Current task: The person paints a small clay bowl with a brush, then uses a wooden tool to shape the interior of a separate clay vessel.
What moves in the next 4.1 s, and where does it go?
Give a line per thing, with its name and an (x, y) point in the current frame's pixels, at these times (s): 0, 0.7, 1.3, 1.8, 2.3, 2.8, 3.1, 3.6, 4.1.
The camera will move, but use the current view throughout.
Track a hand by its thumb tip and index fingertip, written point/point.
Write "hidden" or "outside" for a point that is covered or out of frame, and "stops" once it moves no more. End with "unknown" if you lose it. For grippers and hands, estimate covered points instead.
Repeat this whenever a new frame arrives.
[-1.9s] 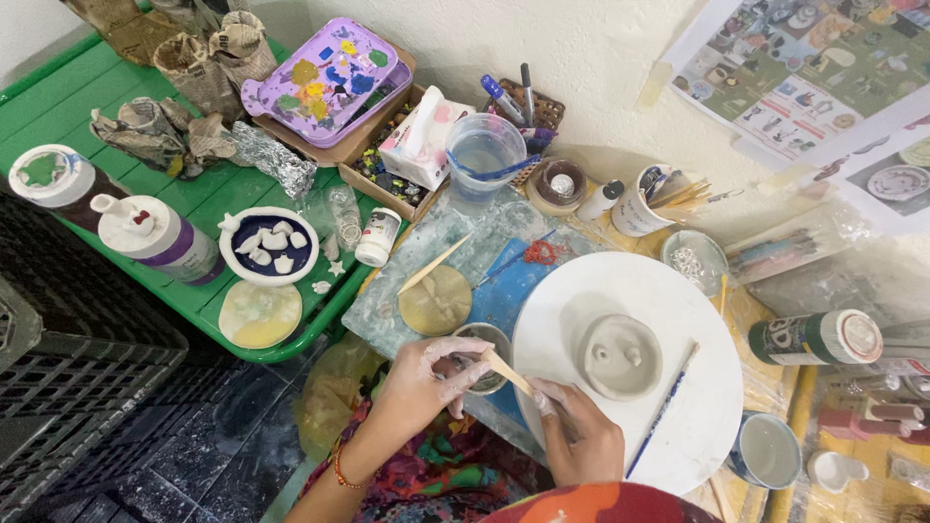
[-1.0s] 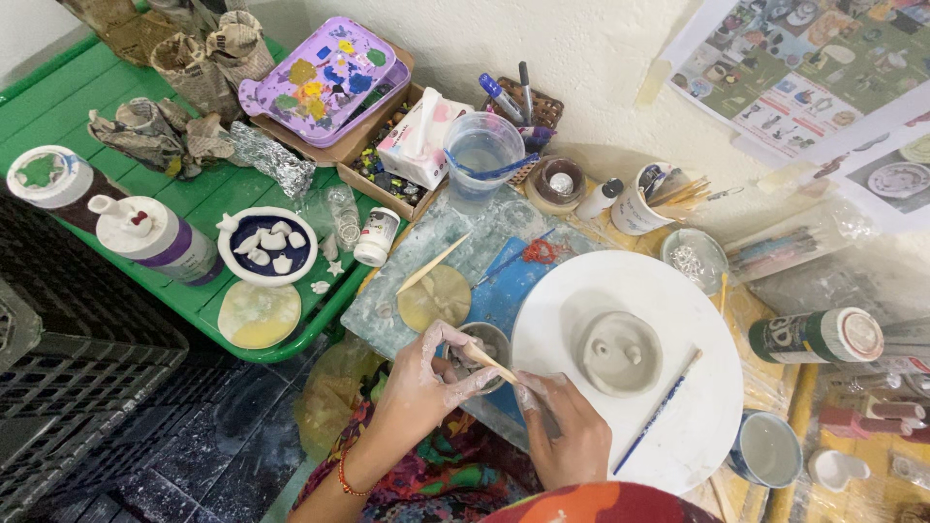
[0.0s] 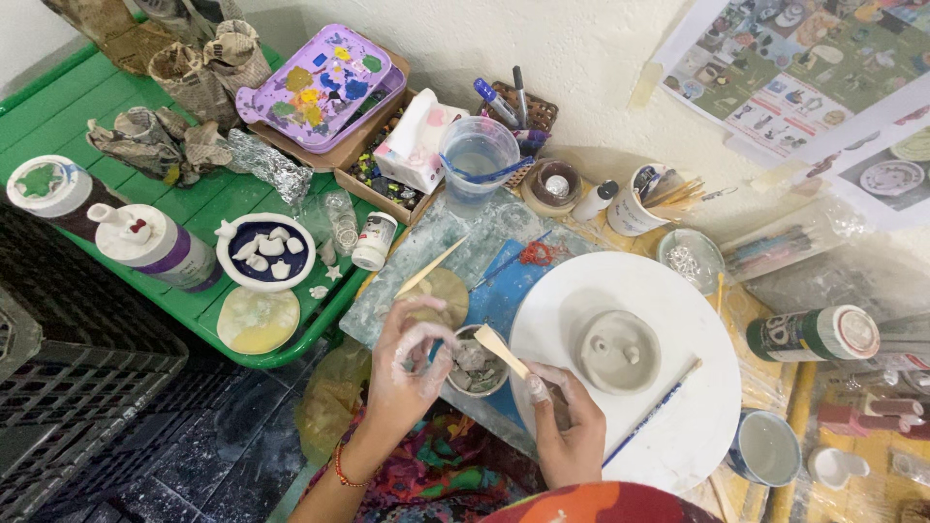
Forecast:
flat wooden spatula tool: (504, 354) (510, 368) (503, 369) (502, 375) (495, 377) (504, 374) (515, 379) stops
left hand: (451, 350)/(452, 343) (473, 359)/(485, 354) (465, 355)/(470, 360) (459, 362)/(471, 364) (458, 355)/(469, 361) (465, 353)/(475, 354) (480, 381)/(483, 359) (479, 382)/(478, 367) (478, 378)/(476, 364)
right hand: (536, 389)/(530, 370) (544, 396)/(540, 376) (539, 397)/(535, 376) (538, 397)/(530, 379) (534, 405)/(524, 379) (538, 398)/(532, 383) stops

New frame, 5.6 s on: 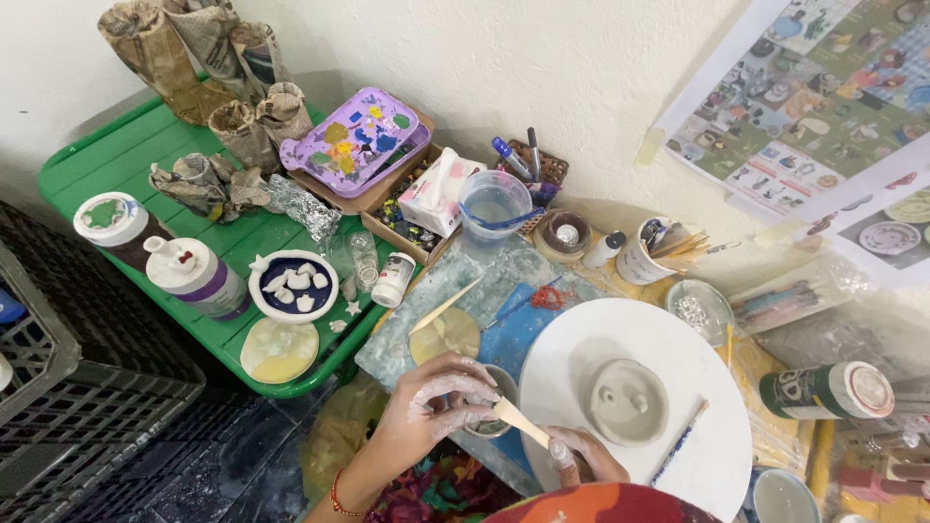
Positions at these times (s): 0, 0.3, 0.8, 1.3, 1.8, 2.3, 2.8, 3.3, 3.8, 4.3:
flat wooden spatula tool: (523, 424) (523, 425) (523, 421) (525, 417) (526, 416) (564, 423) (493, 405) (480, 398) (475, 400) (499, 399)
left hand: (490, 416)/(492, 399) (492, 418)/(492, 399) (490, 415)/(492, 394) (493, 410)/(487, 400) (492, 410)/(488, 399) (495, 451)/(472, 363) (491, 440)/(473, 380) (490, 438)/(473, 380) (490, 435)/(470, 376) (486, 431)/(473, 380)
right hand: (556, 440)/(551, 430) (557, 442)/(551, 431) (563, 438)/(554, 430) (563, 439)/(554, 426) (567, 441)/(560, 425) (574, 443)/(591, 431) (531, 452)/(529, 421) (519, 443)/(515, 408) (521, 438)/(516, 408) (550, 429)/(549, 400)

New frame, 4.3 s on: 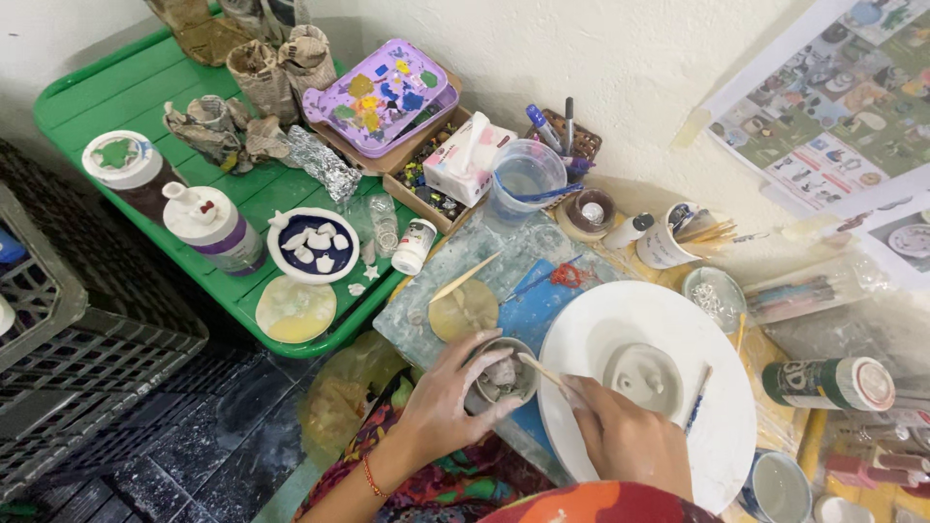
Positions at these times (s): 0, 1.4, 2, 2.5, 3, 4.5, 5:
flat wooden spatula tool: (549, 376) outside outside stops
small cup of clay scraps: (503, 375) (625, 492) (692, 509) (662, 488) (673, 497) (693, 508) (698, 510)
blue and white water cup: (777, 488) (777, 488) (808, 520) outside outside outside outside
left hand: (514, 405)/(505, 354) (601, 474)/(628, 430) outside/(693, 448) outside/(663, 420) outside/(673, 433) outside/(692, 436) outside/(700, 444)
right hand: (577, 407)/(577, 379) outside (773, 518)/outside outside outside outside/(849, 519) outside

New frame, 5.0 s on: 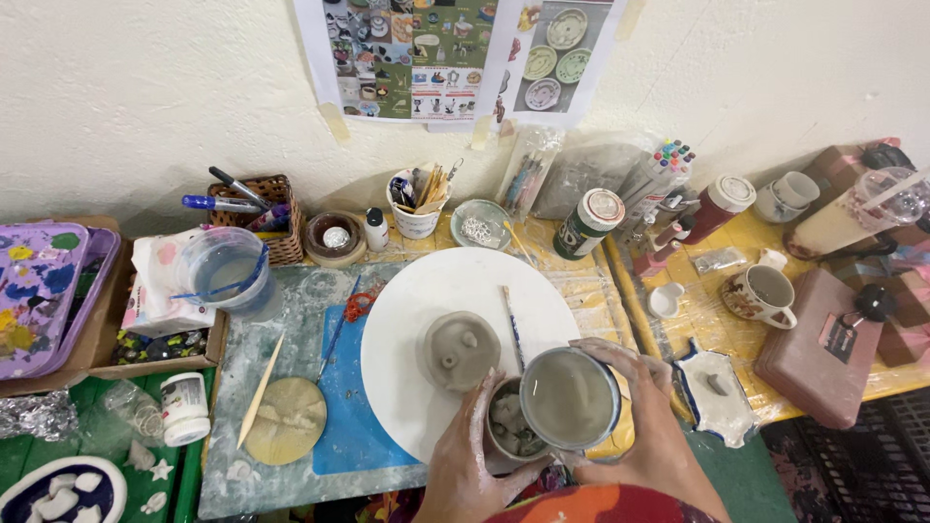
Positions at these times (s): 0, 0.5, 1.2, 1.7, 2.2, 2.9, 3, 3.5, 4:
blue and white water cup: (570, 398) (557, 405) (574, 403) (565, 410) (554, 420) (555, 410) (557, 406) (630, 342) (615, 336)
right hand: (568, 464)/(588, 352) (554, 462)/(573, 360) (572, 462)/(600, 357) (560, 467)/(590, 369) (554, 476)/(576, 390) (554, 467)/(584, 367) (556, 464)/(587, 364) (606, 367)/(659, 319) (596, 410)/(623, 394)

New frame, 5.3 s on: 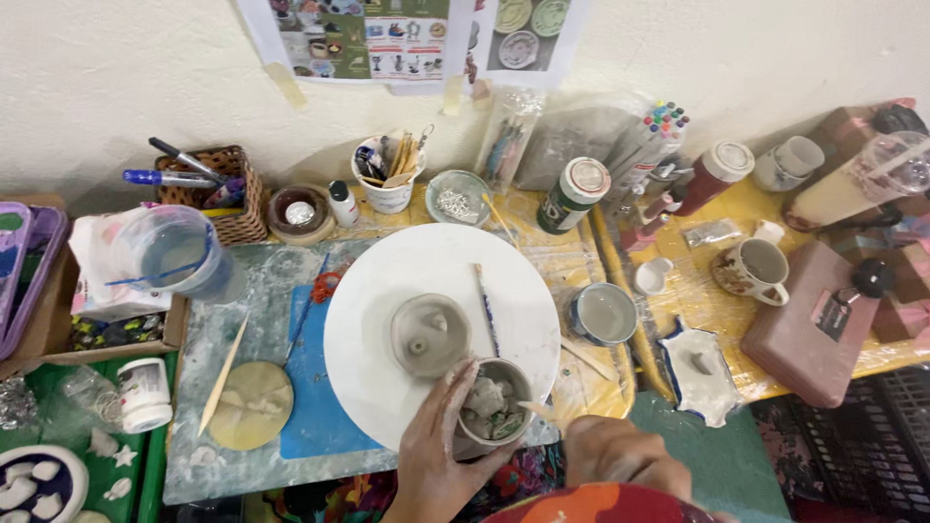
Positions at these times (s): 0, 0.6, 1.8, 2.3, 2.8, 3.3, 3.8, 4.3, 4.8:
flat wooden spatula tool: (543, 413) (492, 398) (509, 404) (512, 398) (511, 408) (509, 409) (522, 396) (503, 386) (561, 452)
small cup of clay scraps: (493, 404) (493, 399) (497, 403) (497, 401) (497, 399) (500, 398) (500, 394) (483, 382) (533, 454)
left hand: (514, 444)/(472, 365) (513, 441)/(478, 364) (519, 444)/(494, 379) (519, 440)/(490, 379) (520, 438)/(495, 379) (519, 443)/(497, 377) (527, 431)/(500, 372) (507, 416)/(479, 360) (538, 492)/(525, 442)
right hand: (656, 491)/(628, 494) (539, 486)/(560, 476) (629, 462)/(591, 459) (630, 408)/(593, 427) (627, 443)/(591, 455) (595, 432)/(562, 443) (629, 421)/(590, 427) (631, 435)/(574, 421) (666, 497)/(614, 493)

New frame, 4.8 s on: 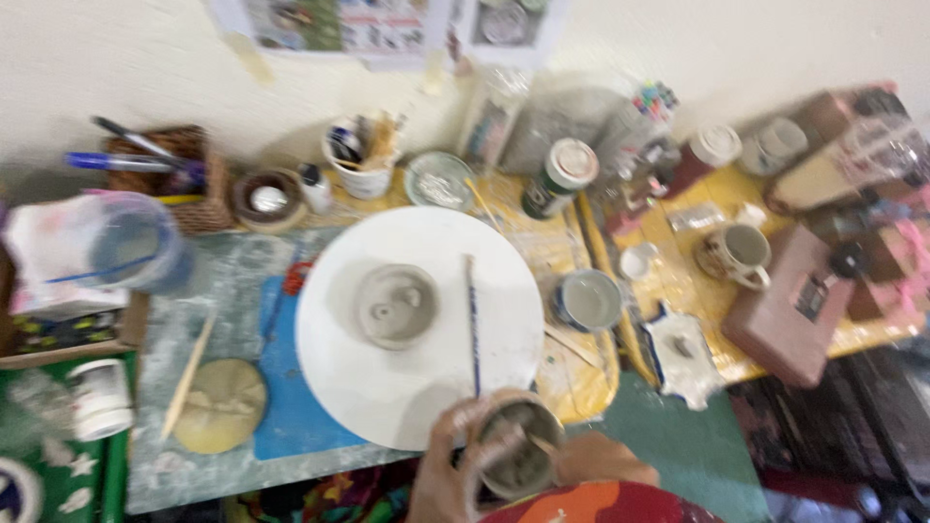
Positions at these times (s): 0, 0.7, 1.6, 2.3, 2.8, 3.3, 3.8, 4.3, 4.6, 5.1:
flat wooden spatula tool: (543, 446) (605, 381) (587, 364) (596, 369) (583, 366) (597, 369) (591, 367) (584, 362) (596, 366) (592, 369)
small cup of clay scraps: (514, 447) (583, 379) stops
left hand: (520, 485)/(507, 437) (600, 414)/(571, 341) (598, 415)/(565, 342) (593, 420)/(560, 344) stops
right hand: (649, 485)/(596, 481) (708, 431)/(660, 432) (664, 421)/(622, 417) (688, 450)/(642, 437) (645, 431)/(624, 429) (707, 454)/(655, 440) (696, 440)/(645, 431) (663, 409)/(638, 408) (715, 433)/(662, 425) (685, 432)/(637, 426)

